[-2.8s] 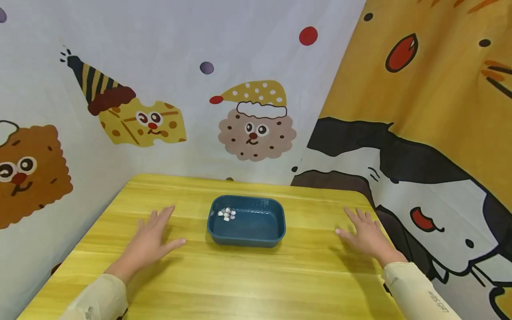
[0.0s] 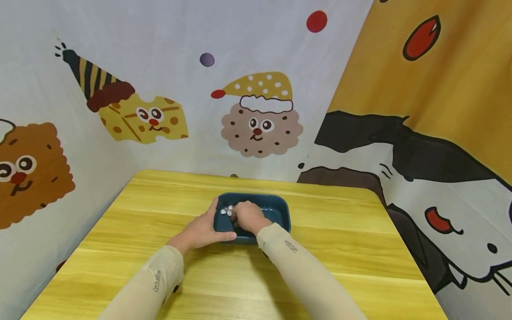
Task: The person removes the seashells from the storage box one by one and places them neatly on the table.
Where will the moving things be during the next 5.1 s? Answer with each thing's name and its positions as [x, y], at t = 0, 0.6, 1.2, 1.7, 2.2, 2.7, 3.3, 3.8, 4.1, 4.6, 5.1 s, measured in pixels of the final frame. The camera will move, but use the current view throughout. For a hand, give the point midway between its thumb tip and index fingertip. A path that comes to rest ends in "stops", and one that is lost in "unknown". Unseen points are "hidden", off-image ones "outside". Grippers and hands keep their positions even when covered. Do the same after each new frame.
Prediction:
small white seashell: hidden hidden hidden hidden hidden hidden [264, 209] [291, 207] [293, 216] stops
right hand: [234, 224] [233, 222] [238, 220] [236, 222] [238, 226] [241, 221] [266, 208] [294, 206] [296, 215] stops

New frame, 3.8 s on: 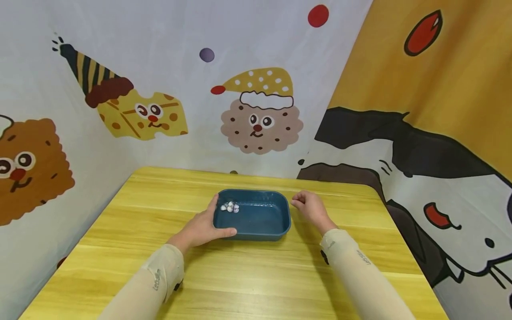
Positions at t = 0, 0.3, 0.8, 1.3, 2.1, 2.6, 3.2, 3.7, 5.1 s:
small white seashell: [291, 204] [293, 212] stops
right hand: [294, 203] [296, 212] [297, 214] [296, 213] [266, 194] [231, 208] [230, 213] stops

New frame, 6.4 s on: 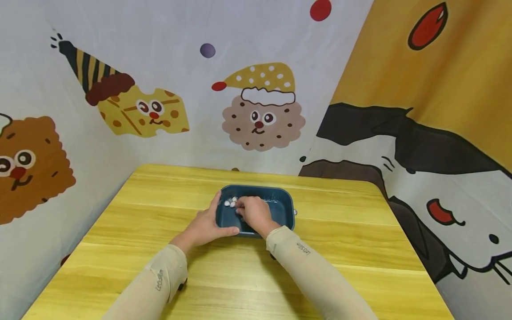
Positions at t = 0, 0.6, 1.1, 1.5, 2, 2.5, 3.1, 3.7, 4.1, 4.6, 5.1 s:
small white seashell: hidden [242, 204] [312, 197] [306, 212] [299, 211] stops
small purplish seashell: hidden [241, 219] [241, 219] [241, 219] [241, 219] [241, 219] [241, 219] [243, 218] [245, 217] [263, 209] [281, 201]
right hand: [236, 209] [242, 203] [314, 195] [310, 210] [303, 211] [305, 206] [244, 208] [236, 220] [243, 218] [254, 214] [253, 208]

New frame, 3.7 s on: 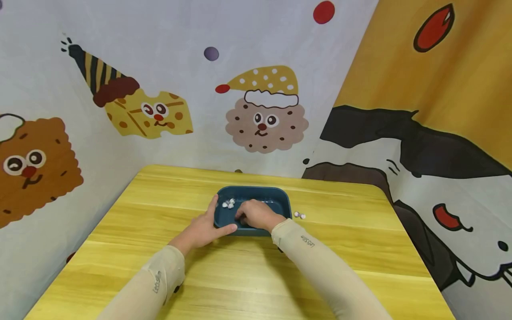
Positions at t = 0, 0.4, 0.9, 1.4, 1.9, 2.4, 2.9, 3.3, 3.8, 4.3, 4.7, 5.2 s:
small purplish seashell: [245, 219] [246, 219] [265, 210] [283, 203] [301, 195] [322, 212] [318, 218] stops
right hand: [238, 221] [245, 219] [256, 216] [255, 210] [303, 195] [323, 212] [320, 215] [319, 218] [321, 216] [293, 185] [239, 197] [228, 206]

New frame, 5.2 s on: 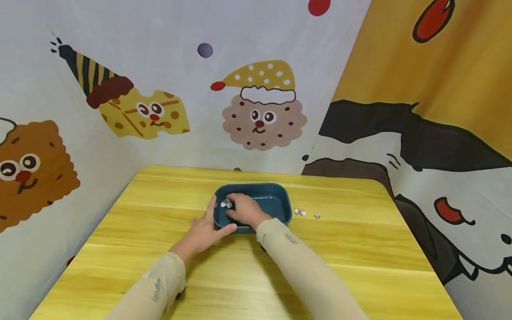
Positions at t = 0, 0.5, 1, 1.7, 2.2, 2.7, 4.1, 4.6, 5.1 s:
larger white seashell: [229, 205] hidden hidden [230, 209] [229, 212] [271, 200] [322, 215] [308, 214] [308, 214]
right hand: [227, 205] [226, 211] [227, 208] [229, 208] [230, 208] [274, 195] [326, 213] [312, 211] [313, 211]

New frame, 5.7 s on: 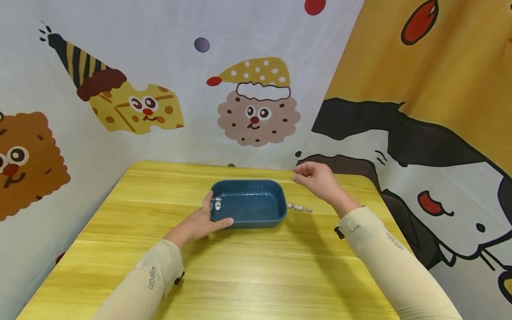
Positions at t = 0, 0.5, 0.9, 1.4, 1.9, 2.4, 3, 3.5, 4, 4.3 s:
small bluish-grey seashell: hidden hidden hidden [232, 197] [307, 191] [315, 211] stops
right hand: [292, 176] [217, 207] [219, 208] [233, 196] [307, 189] [318, 209] [318, 210] [316, 202] [310, 201] [312, 198]

